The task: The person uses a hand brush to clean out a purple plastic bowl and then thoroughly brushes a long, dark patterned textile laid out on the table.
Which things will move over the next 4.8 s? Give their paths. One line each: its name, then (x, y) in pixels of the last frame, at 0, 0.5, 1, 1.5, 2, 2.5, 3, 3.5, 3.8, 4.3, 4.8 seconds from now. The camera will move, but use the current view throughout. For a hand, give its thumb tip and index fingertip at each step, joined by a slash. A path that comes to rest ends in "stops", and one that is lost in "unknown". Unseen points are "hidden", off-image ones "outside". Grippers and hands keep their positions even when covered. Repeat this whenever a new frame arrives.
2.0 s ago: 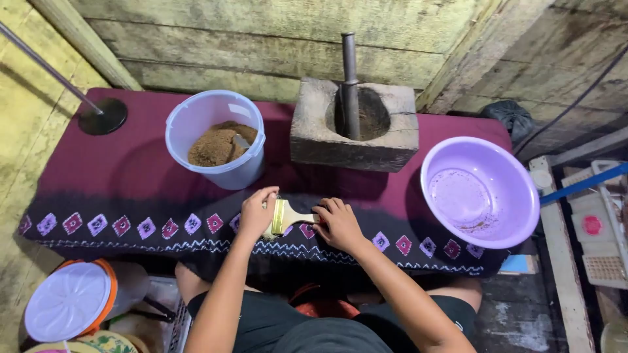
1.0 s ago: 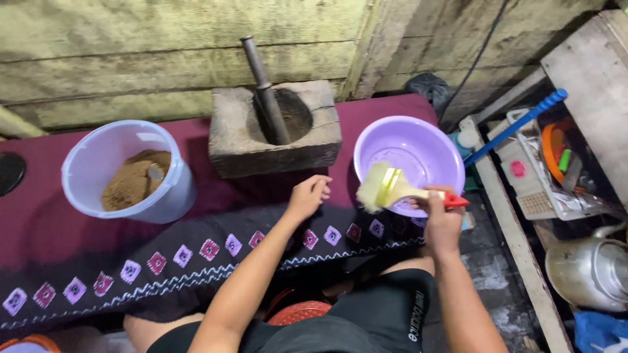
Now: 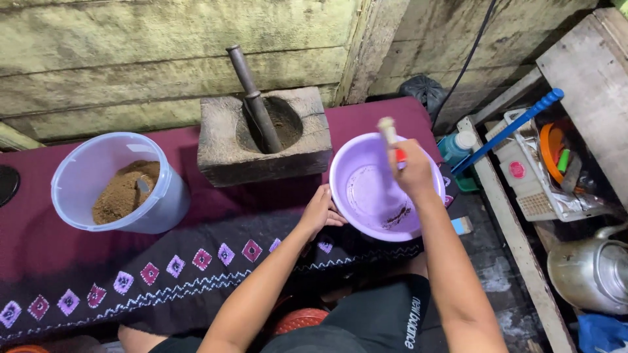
paintbrush with red-tipped handle: (392, 144) (376, 180) (368, 215) (407, 202) (415, 229) (392, 194) (412, 205) (390, 185) (380, 184) (382, 221) (360, 186)
purple plastic bowl: (386, 187) (384, 189) (384, 190) (385, 190) (385, 189) (383, 191) (383, 188) (378, 197) (383, 205) (379, 208) (377, 207)
left hand: (326, 189)/(333, 185) (312, 182)/(332, 185) (315, 181)/(332, 187) (337, 196)/(330, 186) (343, 202)/(331, 185) (339, 199)/(331, 185) (332, 195)/(330, 186) (329, 191)/(328, 185) (332, 195)/(332, 190) (334, 197)/(335, 188) (325, 201)/(327, 194)
right hand: (394, 151)/(392, 148) (390, 188)/(385, 183) (372, 226)/(379, 230) (414, 214)/(413, 209) (407, 212)/(418, 220) (413, 174)/(408, 183) (436, 189)/(430, 196) (403, 185)/(402, 182) (392, 190)/(390, 186) (393, 211)/(392, 215) (371, 180)/(367, 180)

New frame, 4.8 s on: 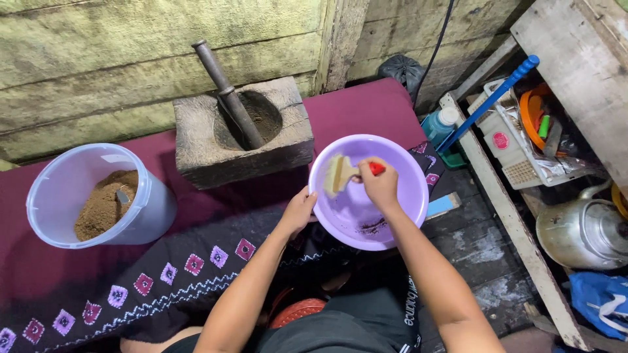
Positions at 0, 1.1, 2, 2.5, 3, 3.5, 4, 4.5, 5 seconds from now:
paintbrush with red-tipped handle: (348, 173) (361, 210) (346, 193) (339, 185) (389, 181) (397, 199) (394, 203) (368, 192) (355, 213)
left hand: (315, 191)/(317, 185) (313, 192)/(311, 186) (313, 192)/(313, 185) (313, 190)/(312, 185) (316, 193)/(314, 184) (315, 195)/(315, 189) (314, 195)/(315, 189) (313, 192)/(315, 183) (313, 171)/(319, 165)
right hand: (359, 166)/(355, 166) (367, 200)/(368, 201) (353, 196)/(354, 189) (350, 202)/(344, 197) (387, 173)/(390, 178) (389, 185)/(395, 188) (386, 185)/(397, 189) (378, 187)/(378, 192) (370, 199)/(368, 205)

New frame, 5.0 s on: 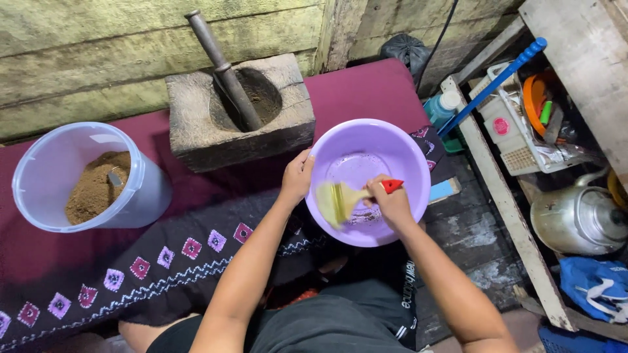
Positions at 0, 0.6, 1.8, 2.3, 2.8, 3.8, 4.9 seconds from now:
paintbrush with red-tipped handle: (353, 197) (351, 205) (377, 201) (382, 194) (385, 163) (365, 177) (344, 175)
left hand: (311, 154)/(318, 147) (306, 155)/(314, 149) (305, 157)/(314, 151) (305, 158)/(315, 152) (305, 161)/(312, 156) (303, 163)/(309, 159) (299, 170)/(305, 166)
right hand: (369, 183)/(367, 190) (357, 199)/(358, 204) (383, 200)/(381, 195) (392, 196)/(392, 193) (382, 159)/(386, 160) (376, 181)/(373, 168) (358, 172)/(352, 166)

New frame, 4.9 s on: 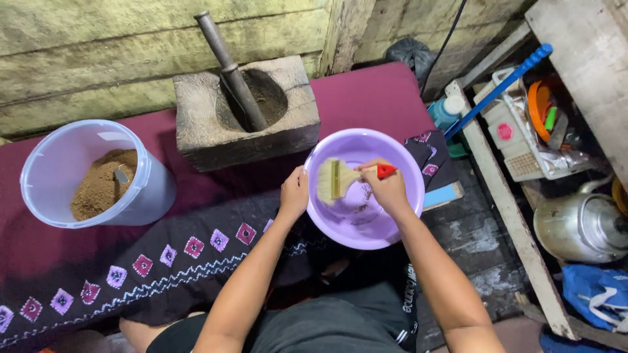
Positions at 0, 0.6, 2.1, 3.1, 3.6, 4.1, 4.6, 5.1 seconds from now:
paintbrush with red-tipped handle: (348, 176) (360, 164) (384, 179) (443, 111) (386, 173) (383, 144) (371, 76) (353, 104)
purple plastic bowl: (364, 188) (366, 190) (361, 188) (375, 92) stops
left hand: (303, 171)/(310, 167) (313, 174)/(313, 171) (314, 190)/(309, 180) (343, 117)/(327, 115) (322, 179)/(326, 188) (312, 176)/(318, 185) (338, 122)/(339, 125) (336, 124)/(337, 127)
right hand: (363, 174)/(357, 168) (374, 165)/(369, 157) (384, 183)/(382, 175) (467, 122)/(465, 120) (411, 177)/(410, 175) (407, 148)/(411, 148) (383, 72)/(380, 71) (358, 96)/(357, 93)

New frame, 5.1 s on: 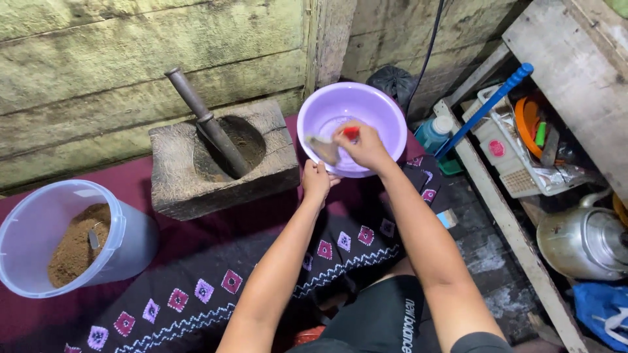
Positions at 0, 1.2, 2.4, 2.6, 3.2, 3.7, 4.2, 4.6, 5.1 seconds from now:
paintbrush with red-tipped handle: (332, 146) (352, 133) (299, 214) (312, 213) (320, 220) (493, 180) (467, 172) (337, 217) (475, 182)
left hand: (319, 162)/(321, 164) (320, 170)/(330, 175) (301, 210)/(299, 202) (312, 211)/(311, 203) (322, 217)/(330, 202) (264, 293)/(261, 264) (260, 301)/(262, 272) (268, 265)/(266, 246) (273, 270)/(267, 245)
right hand: (336, 138)/(335, 134) (358, 143)/(359, 137) (470, 218)/(474, 212) (496, 243)/(508, 235) (314, 221)/(314, 214) (490, 169)/(492, 173) (465, 165)/(473, 165) (336, 216)/(336, 207) (479, 178)/(477, 175)

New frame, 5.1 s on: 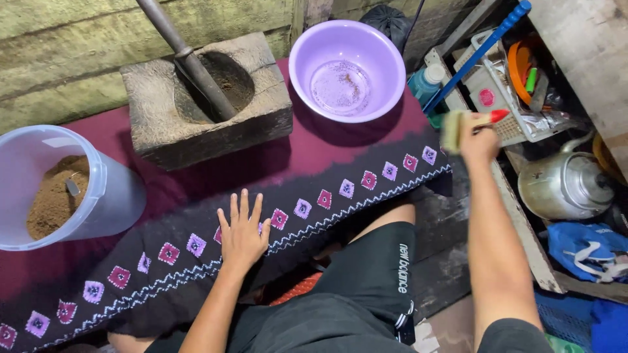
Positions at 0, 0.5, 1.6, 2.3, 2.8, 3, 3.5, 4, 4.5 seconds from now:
paintbrush with red-tipped handle: (469, 126) (320, 159) (296, 104) (323, 141) (361, 143) (464, 139) (320, 180) (411, 141) (442, 150)
left hand: (268, 220)/(260, 196) (267, 221)/(259, 197) (260, 213)/(254, 192) (260, 216)/(255, 194) (263, 220)/(254, 195) (263, 221)/(254, 196) (265, 228)/(258, 203) (269, 236)/(264, 211) (268, 258)/(270, 238)
right hand: (473, 121)/(471, 119) (318, 160)/(318, 149) (294, 101)/(296, 102) (319, 133)/(332, 143) (363, 139)/(368, 146) (483, 127)/(477, 142) (324, 169)/(329, 176) (425, 139)/(432, 138) (462, 136)/(454, 150)

